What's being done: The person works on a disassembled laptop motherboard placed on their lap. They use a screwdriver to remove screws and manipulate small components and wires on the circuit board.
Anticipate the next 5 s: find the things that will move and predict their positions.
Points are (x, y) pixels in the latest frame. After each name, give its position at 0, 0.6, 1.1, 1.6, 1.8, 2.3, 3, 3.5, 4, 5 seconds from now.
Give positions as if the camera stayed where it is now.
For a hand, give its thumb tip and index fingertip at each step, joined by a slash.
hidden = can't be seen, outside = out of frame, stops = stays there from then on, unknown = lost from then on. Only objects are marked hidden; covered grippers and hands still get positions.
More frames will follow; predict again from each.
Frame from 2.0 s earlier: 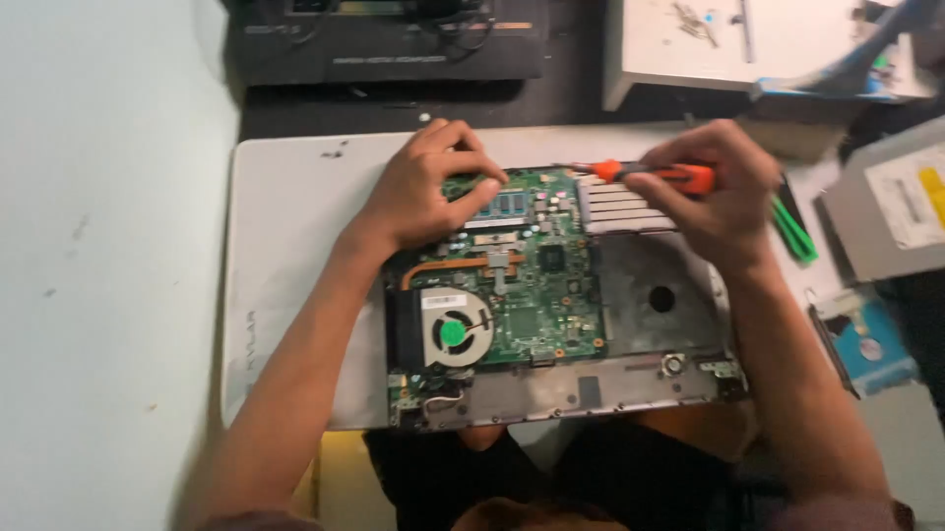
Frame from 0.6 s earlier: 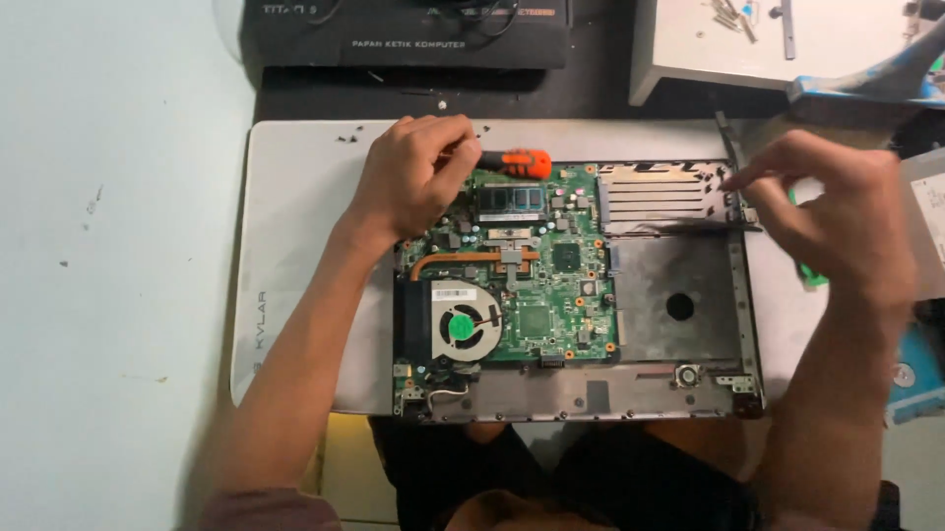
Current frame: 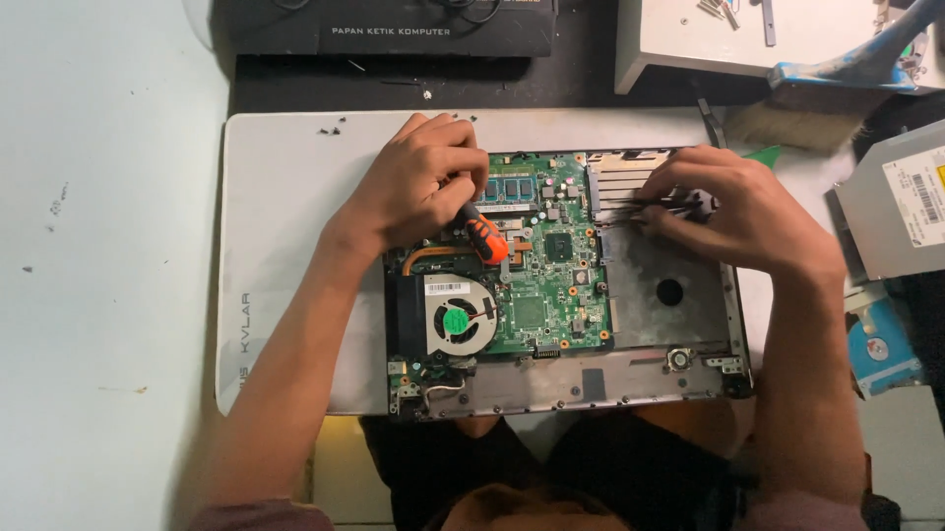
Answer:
black curved tweezers: (667, 208) (542, 132) hidden hidden hidden hidden hidden hidden hidden hidden
left hand: (465, 180)/(463, 201) (480, 169)/(495, 154) stops
right hand: (649, 222)/(644, 204) (542, 145)/(540, 135) (546, 167)/(531, 149) (543, 163)/(535, 149) (543, 161)/(533, 146) (542, 160)/(533, 146) (541, 161)/(530, 146) (539, 154)/(529, 148) (545, 160)/(534, 158) (538, 157)/(533, 158)

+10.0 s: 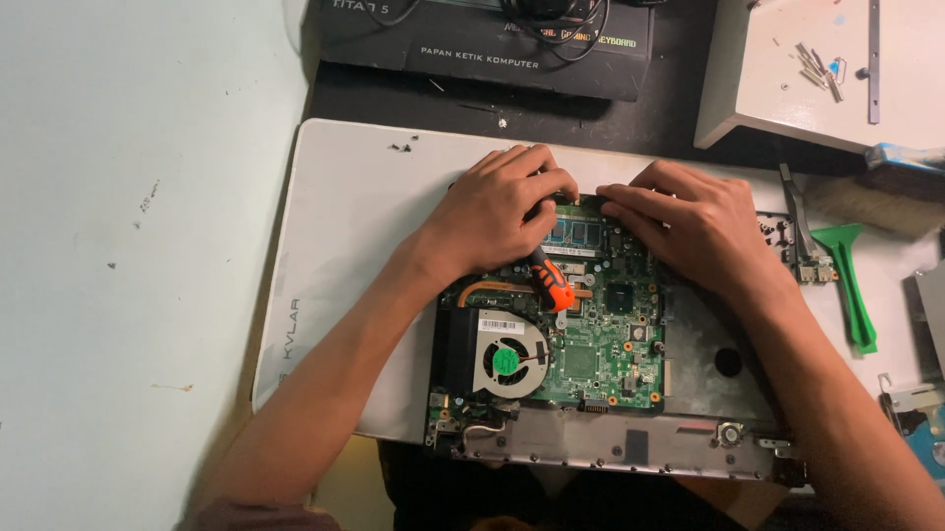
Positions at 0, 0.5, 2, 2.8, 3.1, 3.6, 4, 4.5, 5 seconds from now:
right hand: (609, 206)/(603, 192) (613, 196)/(609, 195) (609, 200)/(604, 194) (607, 196)/(609, 196) (605, 196)/(607, 203) (603, 195)/(609, 194) (607, 186)/(602, 183) stops

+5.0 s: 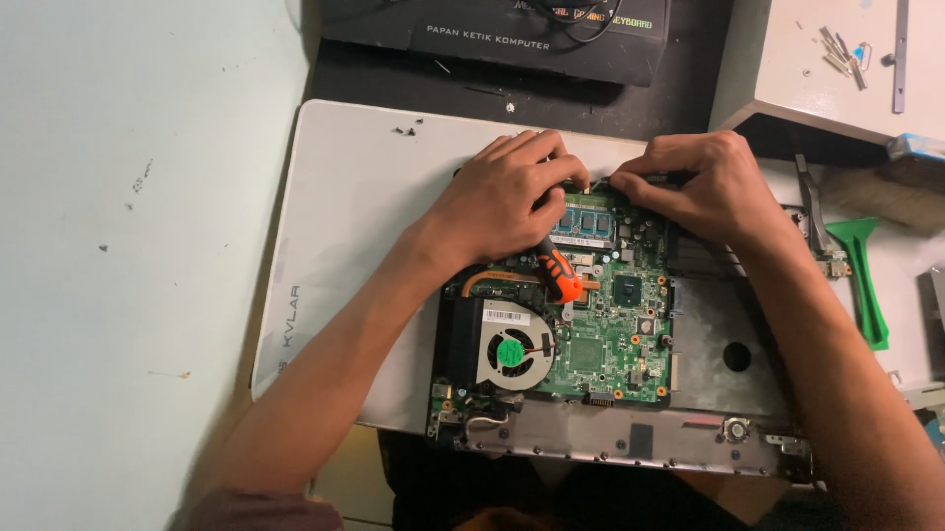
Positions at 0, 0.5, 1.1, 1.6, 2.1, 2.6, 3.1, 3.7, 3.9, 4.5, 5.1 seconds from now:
black curved tweezers: (661, 178) (664, 170) (658, 167) (655, 195) stops
right hand: (619, 178)/(611, 168) (627, 163)/(627, 169) (618, 173)/(621, 174) (615, 184)/(617, 182) stops

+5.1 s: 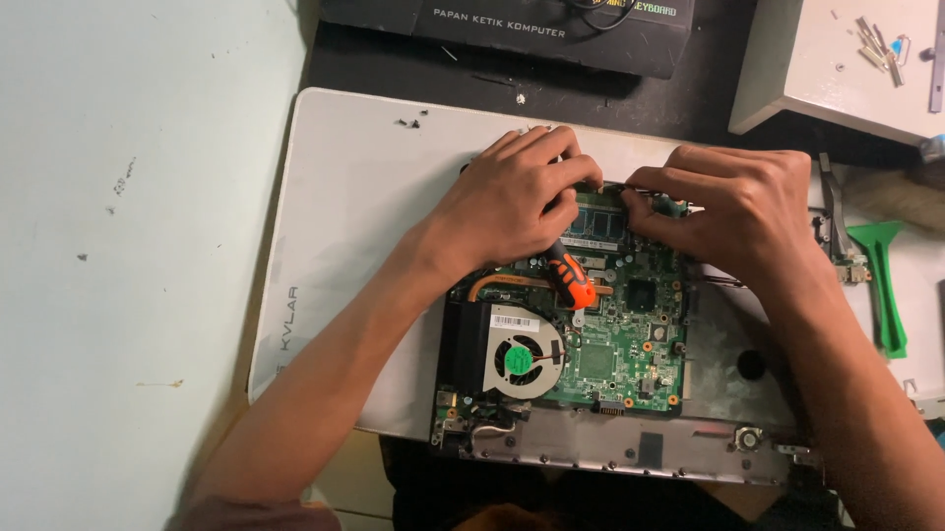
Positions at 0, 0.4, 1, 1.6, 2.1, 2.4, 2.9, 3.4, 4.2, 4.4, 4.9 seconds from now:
black curved tweezers: (667, 201) (696, 182) (670, 196) (671, 196) (664, 197) hidden hidden hidden hidden hidden (680, 171)
right hand: (625, 177)/(627, 185) (667, 168)/(669, 169) (630, 182)/(634, 186) (632, 183)/(633, 182) (635, 185)/(632, 179) (614, 188)/(622, 178) (618, 186)/(620, 186) (613, 185)/(618, 188) (611, 181)/(620, 185) (614, 182)/(622, 189) (637, 180)/(644, 149)

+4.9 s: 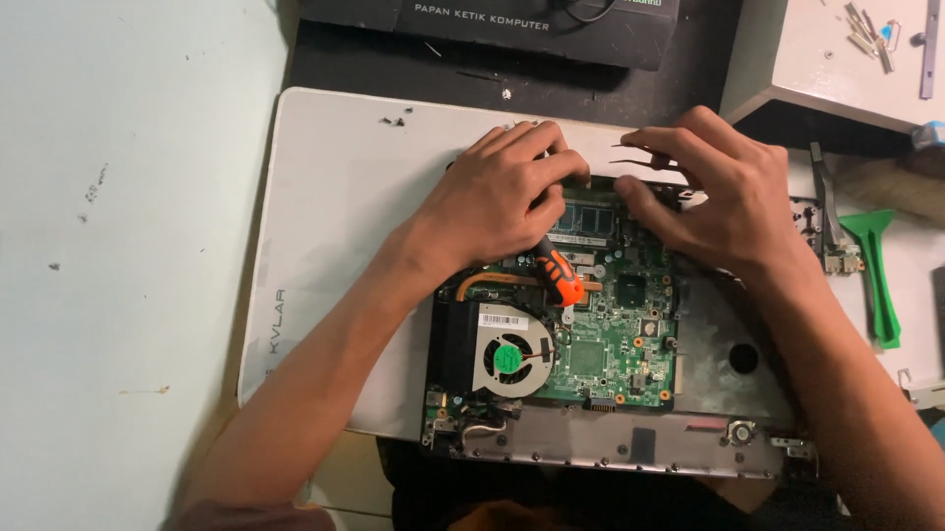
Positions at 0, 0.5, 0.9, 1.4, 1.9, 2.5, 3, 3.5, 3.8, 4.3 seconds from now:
orange and black screwdriver: (546, 255) (554, 251) (544, 251) (543, 251) (522, 202) (539, 143) (601, 192) (667, 199) (683, 228) (679, 234)
black curved tweezers: (667, 164) (645, 181) (679, 168) (700, 142) (698, 151) (702, 150) (708, 204) (701, 188) stops
left hand: (551, 183)/(577, 180) (555, 186)/(572, 185) (558, 183)/(579, 182) (577, 283)/(579, 253) (539, 144)/(499, 199) (524, 172)/(555, 134) (601, 210)/(610, 166) (629, 243)/(648, 190) (598, 240)/(581, 230) (578, 205)/(555, 206)
right hand: (624, 174)/(630, 142) (615, 180)/(618, 174) (641, 168)/(635, 136) (677, 138)/(680, 121) (677, 145)/(676, 137) (672, 139)/(674, 140) (678, 231)/(632, 167) (695, 197)/(697, 175) (712, 221)/(705, 205) (702, 225)/(698, 215)

